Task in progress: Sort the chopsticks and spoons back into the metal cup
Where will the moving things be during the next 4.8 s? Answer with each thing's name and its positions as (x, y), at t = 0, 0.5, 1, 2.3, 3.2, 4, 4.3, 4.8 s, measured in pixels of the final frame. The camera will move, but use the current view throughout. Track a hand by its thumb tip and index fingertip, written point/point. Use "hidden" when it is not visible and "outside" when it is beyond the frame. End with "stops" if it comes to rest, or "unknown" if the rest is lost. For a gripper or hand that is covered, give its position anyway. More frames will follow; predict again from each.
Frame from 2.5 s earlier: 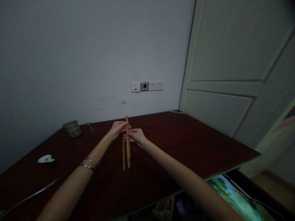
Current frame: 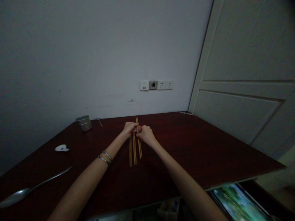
pair of wooden chopsticks: (139, 138) (140, 144) (139, 147) (139, 147) (138, 149) (138, 149) (138, 149) (139, 151)
left hand: (139, 125)/(139, 125) (130, 123)/(130, 125) (123, 129)/(124, 129) (122, 129)/(123, 130) (118, 126)/(120, 127) (103, 123)/(102, 124) (104, 123)/(103, 125) (106, 125)/(105, 127)
right hand: (139, 134)/(139, 132) (137, 141)/(140, 136) (137, 143)/(138, 139) (137, 142)/(138, 140) (146, 133)/(145, 131) (146, 133)/(143, 131) (140, 136)/(139, 136) (137, 137)/(138, 134)

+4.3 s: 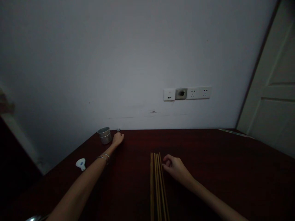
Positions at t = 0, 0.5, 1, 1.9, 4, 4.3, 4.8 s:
pair of wooden chopsticks: (163, 183) (163, 186) stops
slim metal spoon: (118, 131) (120, 134) (120, 135) (120, 134) (127, 126) (143, 125) (161, 135)
left hand: (123, 135)/(122, 138) (125, 139)/(124, 141) (125, 140)/(125, 142) (125, 140)/(125, 142) (128, 128)/(128, 129) (143, 126)/(142, 128) (161, 137)/(161, 139)
right hand: (165, 165)/(163, 163) (161, 165)/(162, 158) (159, 168)/(159, 167) (159, 169)/(158, 169) (172, 159)/(169, 154) (172, 159)/(169, 154) (156, 160)/(155, 154)

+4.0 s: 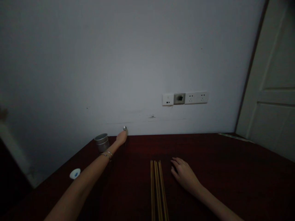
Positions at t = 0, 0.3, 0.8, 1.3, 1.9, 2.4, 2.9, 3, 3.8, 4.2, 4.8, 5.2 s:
slim metal spoon: (125, 132) (142, 131) (161, 143) (163, 141) (164, 154) (170, 169) (170, 177) (170, 180) (169, 191) stops
left hand: (127, 134)/(127, 135) (142, 132)/(142, 134) (161, 143)/(161, 146) (164, 144)/(163, 141) (166, 153)/(167, 155) (172, 157)/(171, 160) (157, 146)/(155, 151) (152, 144)/(152, 150) (147, 144)/(148, 150) stops
right hand: (173, 167)/(170, 161) (173, 167)/(170, 162) (157, 169)/(156, 163) (164, 158)/(164, 161) (168, 144)/(170, 150) (165, 142)/(165, 139) (163, 152)/(164, 147) (162, 155)/(163, 151) (161, 167)/(161, 161) stops

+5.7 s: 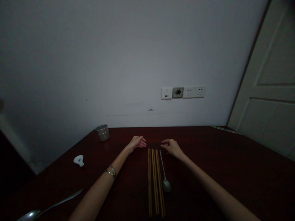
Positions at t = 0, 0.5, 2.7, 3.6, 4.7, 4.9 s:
large metal spoon: (51, 207) (51, 207) outside (163, 148) (166, 149) (168, 152)
left hand: (144, 136)/(145, 142) (144, 136)/(145, 142) (52, 209)/(56, 210) (162, 144)/(162, 142) (170, 146)/(166, 145) (167, 143)/(164, 143)
right hand: (162, 145)/(162, 144) (167, 146)/(167, 143) (169, 148)/(167, 145) (169, 147)/(167, 144) (164, 133)/(165, 130) (165, 136)/(166, 132)

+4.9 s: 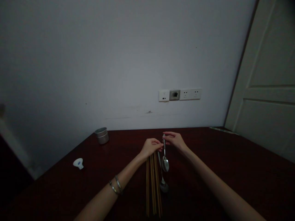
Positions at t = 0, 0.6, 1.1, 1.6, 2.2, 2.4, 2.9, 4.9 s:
large metal spoon: (165, 153) (165, 163) (166, 166) stops
left hand: (164, 144)/(161, 145) (142, 136)/(142, 138) (140, 137)/(141, 139) (138, 139)/(140, 140) (137, 140)/(140, 140) (138, 140)/(140, 141) (140, 136)/(143, 137) unknown
right hand: (163, 137)/(163, 134) (160, 147)/(161, 145) (160, 152)/(162, 149) (161, 155)/(162, 153) (161, 156)/(161, 152) (161, 151)/(161, 148) (169, 146)/(170, 142) (171, 149)/(171, 146)

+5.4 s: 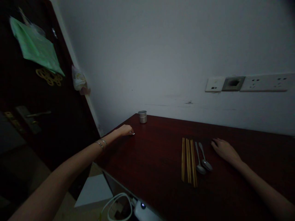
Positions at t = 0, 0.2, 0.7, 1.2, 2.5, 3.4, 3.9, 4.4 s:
white ceramic soup spoon: hidden hidden (156, 125) (206, 134) (211, 151) (209, 153) stops
right hand: (211, 143)/(212, 141) (211, 142)/(212, 140) (213, 134)/(211, 132) (215, 119)/(212, 116) (208, 138)/(209, 139) (204, 140)/(205, 141) (204, 140)/(205, 141) (220, 136)/(218, 138)

